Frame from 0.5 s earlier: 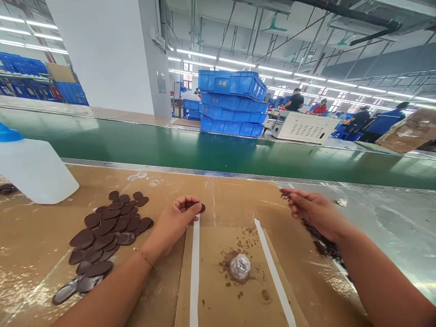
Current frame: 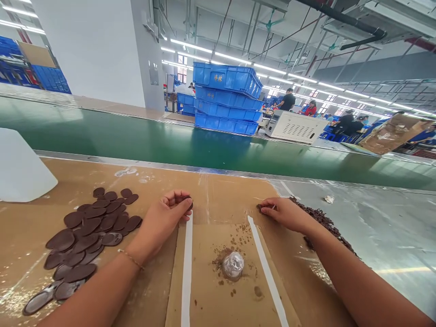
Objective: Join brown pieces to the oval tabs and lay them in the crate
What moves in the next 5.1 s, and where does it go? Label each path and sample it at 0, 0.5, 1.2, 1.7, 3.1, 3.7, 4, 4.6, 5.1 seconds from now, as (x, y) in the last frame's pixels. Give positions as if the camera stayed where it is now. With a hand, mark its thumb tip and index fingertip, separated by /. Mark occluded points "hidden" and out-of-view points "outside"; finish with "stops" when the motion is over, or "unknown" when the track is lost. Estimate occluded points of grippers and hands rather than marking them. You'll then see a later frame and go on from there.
brown oval tab: (190, 205) (190, 201) (196, 204) (195, 203) (194, 202) (196, 203) (213, 215) (226, 230) (225, 230)
small branched brown piece: (260, 207) (248, 215) (236, 253) (236, 251) (236, 243) (237, 238) (245, 224) (240, 227) (232, 230)
left hand: (196, 197)/(190, 198) (197, 198)/(192, 196) (205, 213)/(201, 195) (205, 211)/(201, 196) (205, 210)/(198, 193) (206, 211)/(200, 194) (221, 224)/(216, 204) (230, 240)/(234, 218) (231, 241)/(233, 220)
right hand: (262, 210)/(261, 211) (253, 214)/(248, 215) (240, 256)/(238, 258) (239, 253)/(238, 257) (237, 244)/(236, 247) (239, 237)/(239, 239) (246, 220)/(245, 220) (245, 226)/(241, 226) (237, 232)/(234, 230)

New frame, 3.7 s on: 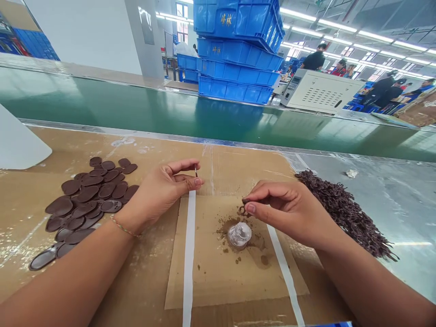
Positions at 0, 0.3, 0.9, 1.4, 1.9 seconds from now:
brown oval tab: (196, 172) (215, 183) (230, 199) stops
small branched brown piece: (243, 208) (253, 194) (248, 195) (237, 199) (234, 201)
left hand: (207, 180)/(201, 163) (224, 193)/(219, 172) (235, 210)/(240, 187) (236, 211)/(239, 189) (232, 209)/(236, 192)
right hand: (245, 207)/(245, 210) (255, 188)/(253, 189) (254, 194)/(249, 194) (243, 201)/(240, 200) (240, 205)/(238, 205)

